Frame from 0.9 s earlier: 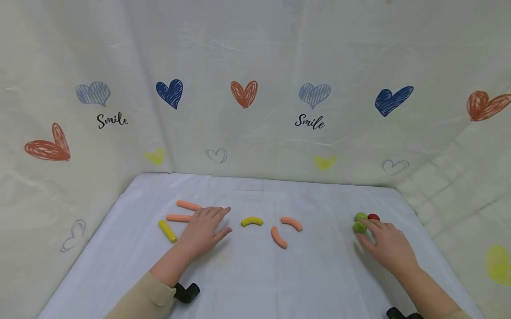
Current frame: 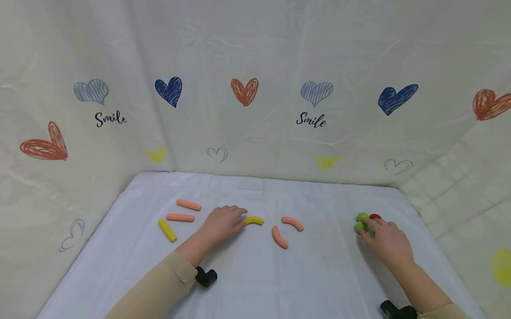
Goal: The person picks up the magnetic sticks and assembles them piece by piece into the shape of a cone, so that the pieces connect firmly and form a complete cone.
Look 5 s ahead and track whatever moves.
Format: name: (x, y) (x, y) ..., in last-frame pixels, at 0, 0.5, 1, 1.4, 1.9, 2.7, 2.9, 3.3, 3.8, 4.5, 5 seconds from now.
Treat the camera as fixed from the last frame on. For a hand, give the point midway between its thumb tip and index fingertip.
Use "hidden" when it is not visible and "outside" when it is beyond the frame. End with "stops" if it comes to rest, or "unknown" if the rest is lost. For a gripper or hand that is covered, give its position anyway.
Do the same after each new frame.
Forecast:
yellow curved magnetic stick: (253, 220) (254, 220) (255, 220) (256, 221) (254, 223) (247, 237) (247, 239) (246, 241) (248, 242) stops
green magnetic ball: (360, 228) (359, 228) (358, 228) (357, 228) (354, 229) (312, 229) (299, 231) (275, 238) (266, 242) stops
left hand: (253, 220) (258, 220) (261, 221) (261, 221) (259, 224) (252, 238) (251, 241) (248, 244) (250, 245) (254, 244) (256, 244)
right hand: (370, 228) (366, 229) (367, 231) (365, 232) (360, 231) (318, 232) (305, 234) (282, 241) (273, 245) stops

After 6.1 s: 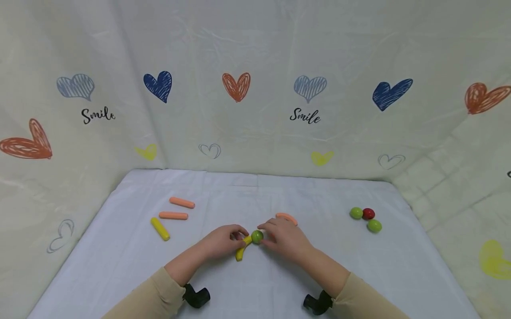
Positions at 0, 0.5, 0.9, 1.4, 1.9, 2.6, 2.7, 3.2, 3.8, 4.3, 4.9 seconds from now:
right hand: (266, 238) (284, 234) (285, 231) (277, 232) (281, 235) (283, 242) (283, 243) (283, 243) (281, 237) stops

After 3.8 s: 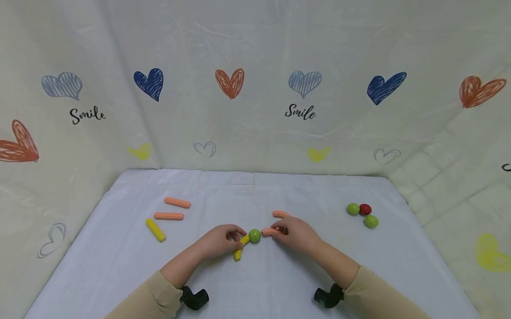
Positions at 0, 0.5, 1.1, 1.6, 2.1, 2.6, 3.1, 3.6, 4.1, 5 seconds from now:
yellow curved magnetic stick: (240, 247) (241, 248) (242, 248) (242, 251) (242, 251) (241, 253) (242, 255) (247, 265) (254, 272) (253, 271)
green magnetic ball: (255, 236) (255, 236) (255, 236) (254, 237) (254, 237) (254, 237) (254, 238) (252, 244) (252, 250) (252, 250)
pink curved magnetic stick: (272, 231) (272, 232) (271, 232) (269, 231) (269, 231) (270, 231) (270, 230) (263, 230) stops
left hand: (251, 243) (252, 244) (252, 244) (252, 246) (252, 244) (255, 239) (259, 238) (258, 248) (259, 256) (263, 235)
right hand: (278, 235) (277, 234) (276, 235) (275, 234) (274, 233) (279, 234) (279, 233) (271, 232) (267, 233) (279, 225)

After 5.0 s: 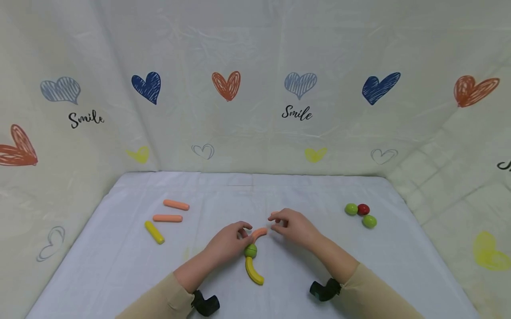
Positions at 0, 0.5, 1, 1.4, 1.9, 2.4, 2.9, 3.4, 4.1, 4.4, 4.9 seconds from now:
green magnetic ball: (351, 209) (351, 209) (351, 209) (351, 209) (350, 208) (350, 209) (347, 207) (330, 208) (291, 229) (279, 234) (274, 232)
right hand: (277, 226) (304, 215) (339, 209) (353, 205) (357, 211) (356, 211) (353, 210) (336, 211) (296, 230) (284, 237) (279, 236)

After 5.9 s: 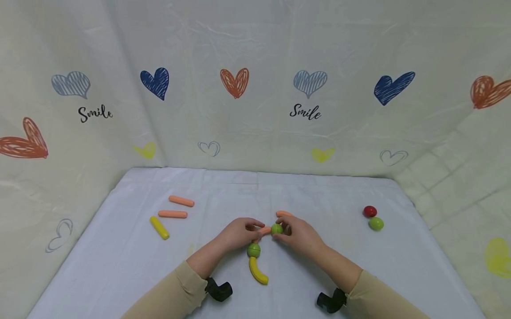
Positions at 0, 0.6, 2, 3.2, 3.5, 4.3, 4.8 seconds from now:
pink curved magnetic stick: (285, 214) (285, 214) (286, 214) (294, 232) (295, 235) (292, 235) (291, 233)
right hand: (281, 233) (290, 225) (291, 217) (298, 232) (298, 235) (296, 236) (292, 233)

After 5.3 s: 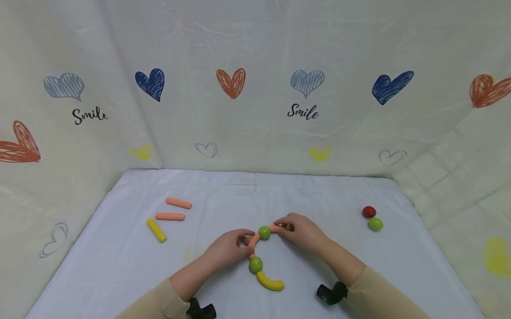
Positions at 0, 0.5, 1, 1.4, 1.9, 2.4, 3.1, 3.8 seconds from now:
yellow curved magnetic stick: (269, 284) (275, 283) (275, 284) (275, 284) (275, 284) (281, 281) stops
green magnetic ball: (255, 265) (258, 268) (258, 269) (258, 269) (258, 269) (261, 273) stops
pink curved magnetic stick: (252, 244) (251, 248) (249, 251) (249, 251) (249, 251) (247, 258) stops
green magnetic ball: (264, 233) (260, 233) (260, 235) (260, 235) (257, 238) (254, 241) stops
pink curved magnetic stick: (280, 229) (273, 227) (276, 227) (276, 228) (276, 228) (268, 227) (262, 227) (262, 227)
left hand: (262, 243) (260, 248) (259, 234) (274, 226) (278, 227) (270, 227) stops
right hand: (283, 230) (277, 228) (286, 230) (290, 234) (287, 232) (278, 229) (283, 227) (327, 221)

